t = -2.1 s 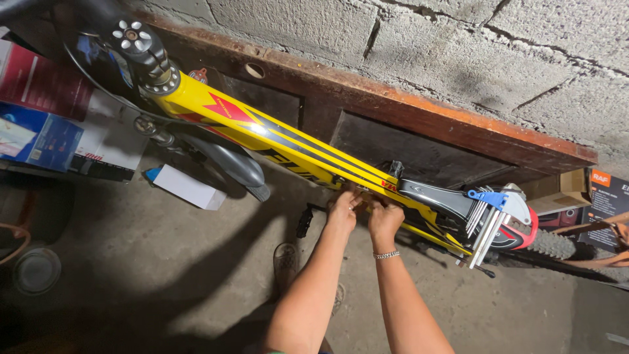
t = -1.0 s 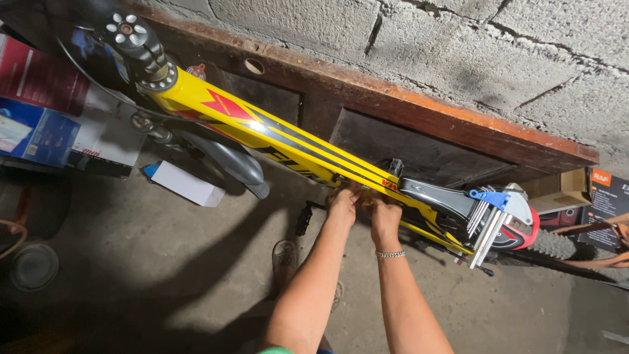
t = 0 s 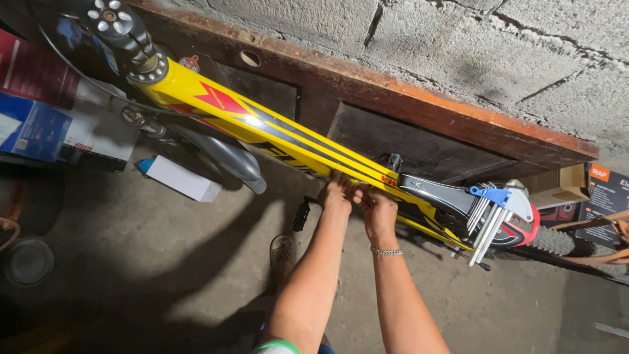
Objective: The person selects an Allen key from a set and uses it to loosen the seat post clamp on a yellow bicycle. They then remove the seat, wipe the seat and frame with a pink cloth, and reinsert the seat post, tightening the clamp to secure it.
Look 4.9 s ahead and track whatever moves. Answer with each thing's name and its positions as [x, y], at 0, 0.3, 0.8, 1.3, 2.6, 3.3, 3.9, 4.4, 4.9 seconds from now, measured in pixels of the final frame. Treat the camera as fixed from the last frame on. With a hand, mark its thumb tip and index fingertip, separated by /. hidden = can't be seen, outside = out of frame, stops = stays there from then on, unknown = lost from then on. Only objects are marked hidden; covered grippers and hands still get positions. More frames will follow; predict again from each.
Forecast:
left hand: [335, 167]/[341, 175] [336, 173]/[342, 171] [350, 189]/[351, 190] [357, 210]/[357, 203] [348, 179]/[347, 178] [347, 178]/[348, 177] [357, 179]/[355, 179] [359, 178]/[358, 178] [361, 177]/[362, 177]
right hand: [372, 191]/[370, 183] [370, 194]/[371, 188] [384, 209]/[382, 201] [362, 202]/[359, 202] [376, 190]/[373, 193] [384, 174]/[372, 179] [371, 168]/[366, 177] stops

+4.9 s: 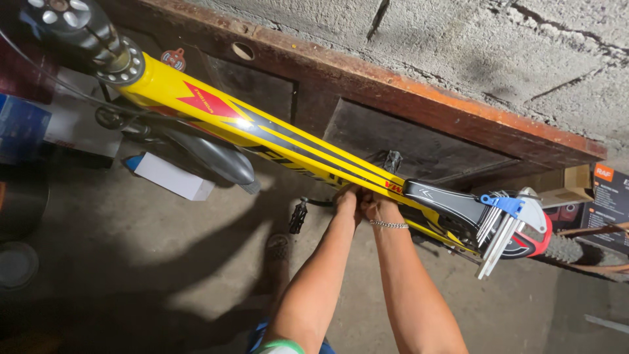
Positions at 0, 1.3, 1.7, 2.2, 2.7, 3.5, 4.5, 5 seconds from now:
left hand: [361, 181]/[362, 180] [332, 203]/[332, 198] [336, 199]/[336, 197] [338, 192]/[338, 196] [345, 193]/[348, 199] [336, 204]/[337, 205] [342, 204]/[344, 198] [350, 152]/[343, 133]
right hand: [376, 170]/[370, 179] [347, 190]/[343, 185] [350, 188]/[348, 186] [353, 187]/[349, 184] [351, 180]/[349, 184] [346, 185]/[345, 184] [346, 179]/[349, 180] [355, 178]/[356, 179]

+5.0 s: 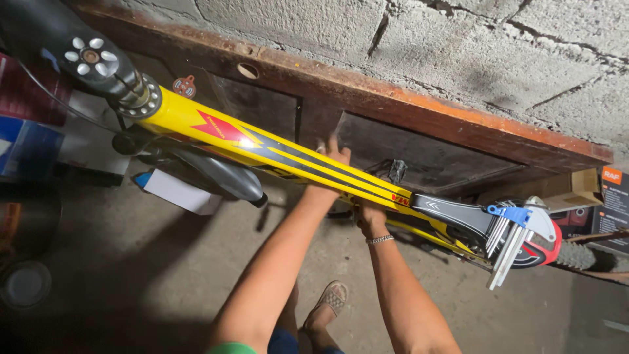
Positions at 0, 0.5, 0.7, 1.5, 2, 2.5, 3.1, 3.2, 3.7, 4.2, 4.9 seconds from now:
left hand: [352, 164]/[345, 146] [344, 173]/[338, 168] [348, 172]/[343, 169] [345, 172]/[342, 164] [348, 168]/[341, 161] [348, 170]/[343, 162] [347, 172]/[342, 167] [347, 171]/[342, 166] [344, 176]/[340, 165] [345, 176]/[337, 171] [336, 199]/[337, 182]
right hand: [358, 189]/[359, 189] [367, 179]/[370, 178] [365, 185]/[363, 187] [368, 204]/[371, 198] [377, 201]/[377, 200] [376, 201]/[373, 202] [375, 201]/[373, 201] [374, 200]/[372, 201] [371, 204]/[373, 203] [376, 204]/[370, 205] [376, 203]/[370, 206]

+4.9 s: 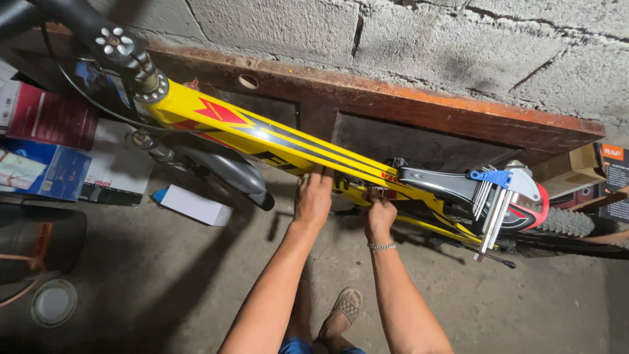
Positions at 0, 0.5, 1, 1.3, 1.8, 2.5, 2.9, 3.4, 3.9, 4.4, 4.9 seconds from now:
left hand: [328, 180]/[329, 165] [319, 181]/[317, 162] [320, 183]/[317, 161] [321, 182]/[318, 159] [324, 175]/[320, 161] [330, 177]/[328, 165] [328, 172]/[324, 160] [332, 171]/[324, 159] [326, 180]/[326, 169] [328, 181]/[325, 173] [329, 184]/[325, 182]
right hand: [373, 188]/[368, 193] [372, 189]/[368, 189] [372, 185]/[367, 184] [371, 182]/[367, 181] [391, 175]/[374, 182] [379, 174]/[375, 181] [378, 196]/[376, 192] [372, 180]/[382, 177] [373, 183]/[387, 184] [368, 184]/[388, 188] [369, 184]/[389, 191]

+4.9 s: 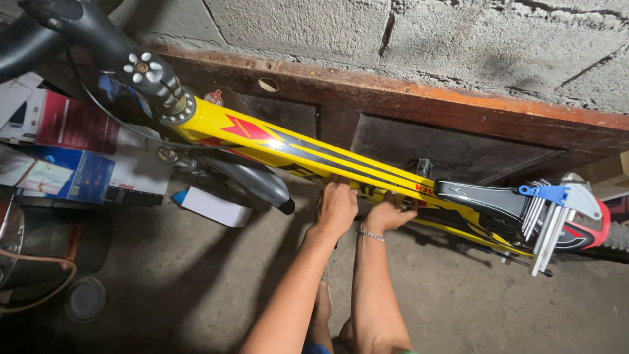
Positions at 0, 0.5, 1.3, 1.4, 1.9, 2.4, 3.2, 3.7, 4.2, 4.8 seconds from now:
left hand: [353, 191]/[349, 188] [352, 189]/[351, 178] [349, 183]/[347, 177] stops
right hand: [392, 189]/[414, 196] [393, 192]/[400, 194] [388, 191]/[391, 190] [388, 193]/[391, 189] [386, 192]/[391, 187] [385, 193]/[388, 191] [383, 189]/[389, 183] [383, 190]/[391, 183] [385, 189]/[387, 186] [383, 189]/[387, 185]

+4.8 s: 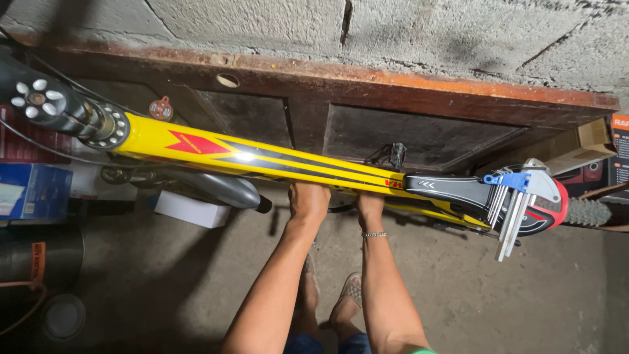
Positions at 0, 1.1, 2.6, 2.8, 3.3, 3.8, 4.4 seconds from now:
silver Allen key: hidden hidden hidden hidden [383, 213] [519, 286] outside
black mini bike pump with bracket: hidden hidden hidden hidden [344, 216] [432, 302] outside
left hand: [323, 182]/[317, 172] [324, 183]/[319, 173] [325, 181]/[321, 174] [326, 182]/[323, 175] [328, 221]/[320, 208] [394, 300]/[385, 305] [597, 344]/[590, 350]
right hand: [359, 180]/[362, 175] [356, 184]/[361, 174] [356, 185]/[361, 175] [356, 185]/[363, 175] [359, 223]/[358, 224] [492, 298]/[488, 299] outside

